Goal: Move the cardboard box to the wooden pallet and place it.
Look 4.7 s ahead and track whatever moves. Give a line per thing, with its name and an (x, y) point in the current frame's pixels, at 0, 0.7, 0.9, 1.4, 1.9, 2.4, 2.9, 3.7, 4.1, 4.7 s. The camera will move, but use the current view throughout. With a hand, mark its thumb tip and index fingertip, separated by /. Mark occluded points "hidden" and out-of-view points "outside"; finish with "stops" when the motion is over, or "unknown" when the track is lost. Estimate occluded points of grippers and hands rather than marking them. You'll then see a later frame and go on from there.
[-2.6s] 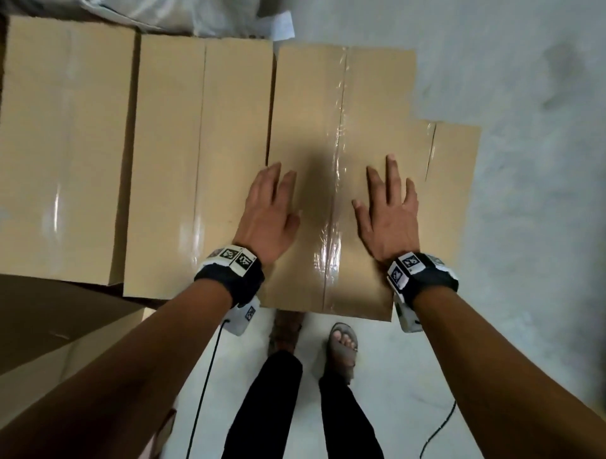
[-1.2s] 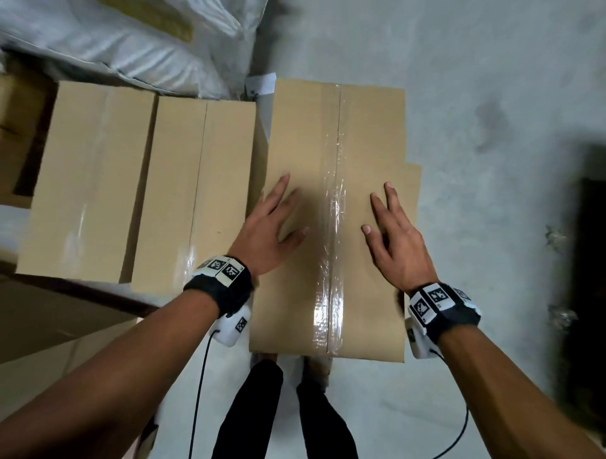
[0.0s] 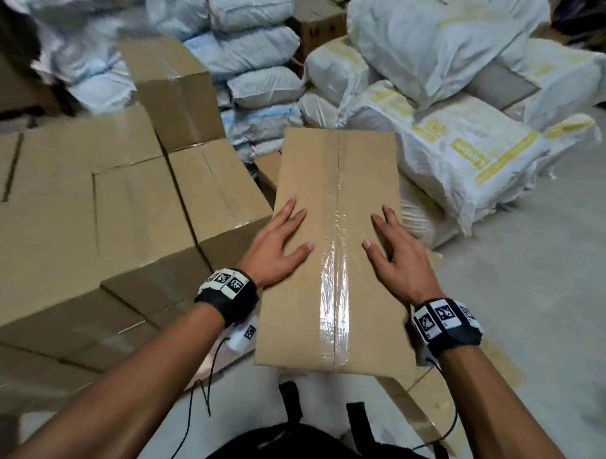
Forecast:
taped brown cardboard box: (333, 241) (148, 227) (128, 214) (104, 181) (111, 169) (125, 155) (140, 154) (125, 144) (122, 130) (117, 113)
left hand: (312, 243)/(304, 208) (37, 248)/(19, 210) (7, 227)/outside outside (5, 138)/outside (35, 117)/(26, 104) (65, 109)/(61, 101) (82, 150)/(63, 127) (77, 134)/(62, 111) (76, 113)/(65, 94)
right hand: (367, 243)/(374, 216) (94, 223)/(105, 186) (63, 204)/(73, 169) (39, 145)/(44, 122) (43, 129)/(44, 111) (78, 114)/(74, 98) (111, 104)/(113, 96) (110, 139)/(119, 115) (119, 124)/(126, 94) (133, 105)/(141, 83)

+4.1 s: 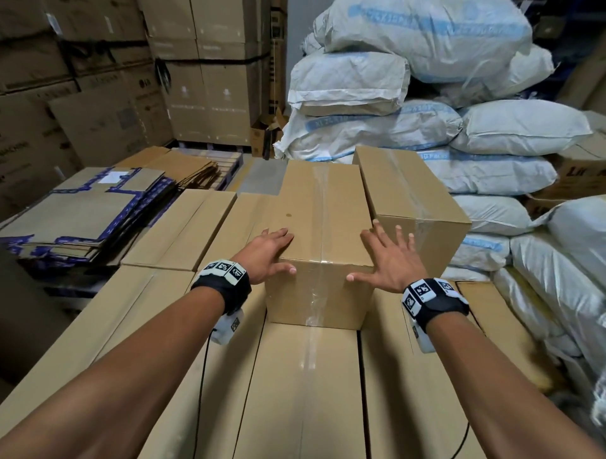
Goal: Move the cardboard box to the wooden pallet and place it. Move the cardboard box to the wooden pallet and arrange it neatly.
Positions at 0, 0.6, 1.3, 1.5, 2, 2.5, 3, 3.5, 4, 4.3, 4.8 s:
taped brown cardboard box: (322, 237) (322, 212) (322, 206) stops
left hand: (296, 268)/(292, 232) (299, 228)/(299, 203) (299, 217)/(300, 195) (300, 219)/(301, 196) (295, 271)/(298, 242) outside outside outside outside outside outside
right hand: (347, 276)/(365, 231) (363, 241)/(380, 213) (370, 218)/(372, 212) (372, 218)/(371, 211) (380, 279)/(369, 250) outside outside outside unknown

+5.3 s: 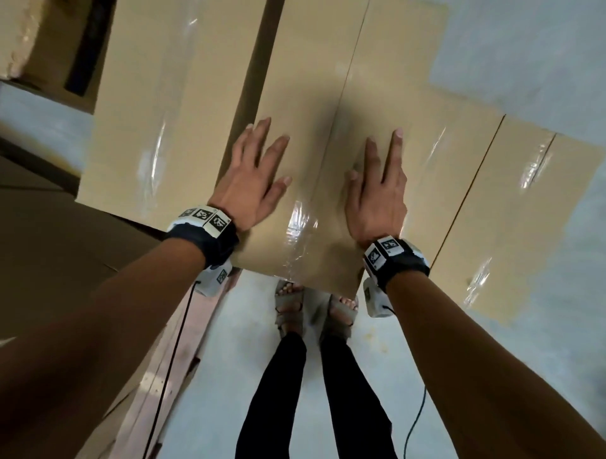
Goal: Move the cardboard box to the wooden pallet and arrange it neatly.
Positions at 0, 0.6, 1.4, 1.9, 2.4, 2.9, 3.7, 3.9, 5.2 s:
taped brown cardboard box: (331, 142) (344, 140) (416, 292) hidden hidden hidden hidden hidden hidden
left hand: (287, 175)/(281, 136) (316, 156)/(321, 110) (331, 320)/(305, 191) unknown
right hand: (356, 169)/(372, 140) (368, 169)/(388, 135) (503, 346)/(587, 224) unknown

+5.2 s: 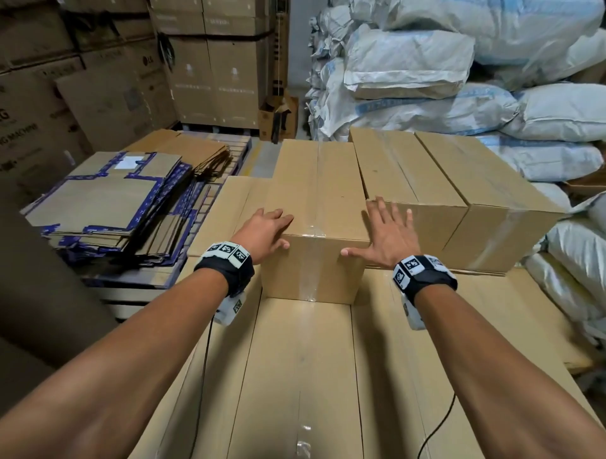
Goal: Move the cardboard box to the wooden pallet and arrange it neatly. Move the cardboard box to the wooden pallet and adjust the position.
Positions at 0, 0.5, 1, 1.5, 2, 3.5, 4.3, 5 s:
taped brown cardboard box: (316, 214) (321, 192) (320, 188) (319, 189) (317, 199) stops
left hand: (287, 244)/(289, 216) (292, 216)/(296, 192) (293, 209)/(297, 185) (285, 218)/(292, 189) (322, 351)/(323, 332) outside outside outside
right hand: (341, 248)/(372, 199) (360, 225)/(379, 203) (363, 217)/(381, 204) (364, 230)/(376, 202) (372, 352)/(369, 340) outside outside outside

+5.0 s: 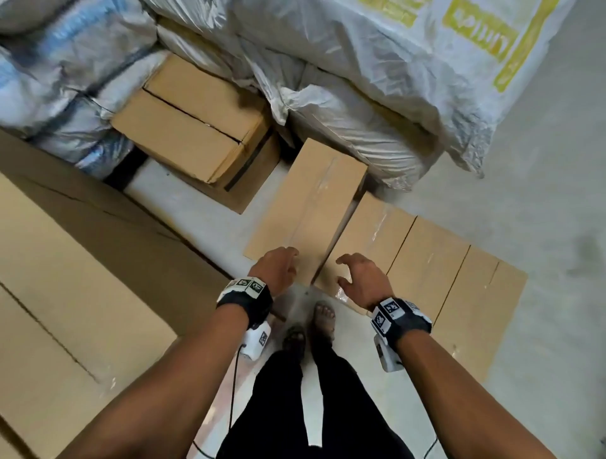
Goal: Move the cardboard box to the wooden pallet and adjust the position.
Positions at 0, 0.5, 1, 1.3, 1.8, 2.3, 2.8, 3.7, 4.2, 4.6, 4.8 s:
taped brown cardboard box: (308, 208) (308, 208) (315, 212) (316, 230) (322, 227) (331, 235) (342, 228) (275, 425) outside outside outside
left hand: (292, 268)/(297, 254) (280, 225)/(284, 206) (294, 210)/(297, 193) (298, 228)/(299, 210) (308, 229)/(306, 211) (316, 235)/(312, 213) (320, 245)/(310, 207) outside unknown
right hand: (339, 278)/(337, 263) (318, 234)/(327, 215) (316, 222)/(327, 208) (325, 227)/(333, 213) (328, 231)/(333, 213) (342, 234)/(346, 214) (365, 246)/(372, 205) outside unknown

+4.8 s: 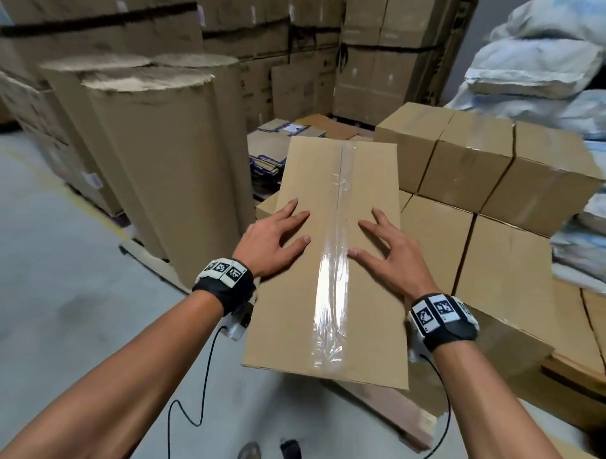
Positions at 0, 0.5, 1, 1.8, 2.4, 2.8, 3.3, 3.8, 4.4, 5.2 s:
taped brown cardboard box: (335, 252) (289, 188) (293, 151) (321, 117) (350, 115) (357, 123) (349, 114) stops
left hand: (307, 237)/(308, 210) (268, 173)/(272, 157) (278, 137)/(281, 125) (314, 104)/(318, 98) (345, 99)/(348, 96) (349, 105)/(353, 103) (336, 114)/(339, 109) (329, 122)/(335, 111) stops
right hand: (349, 252)/(360, 219) (297, 182)/(310, 162) (298, 143)/(310, 130) (325, 105)/(338, 99) (356, 99)/(368, 95) (369, 114)/(378, 109) (355, 125)/(378, 119) (366, 129)/(374, 122) (375, 130)/(376, 122) (374, 131)/(378, 126)

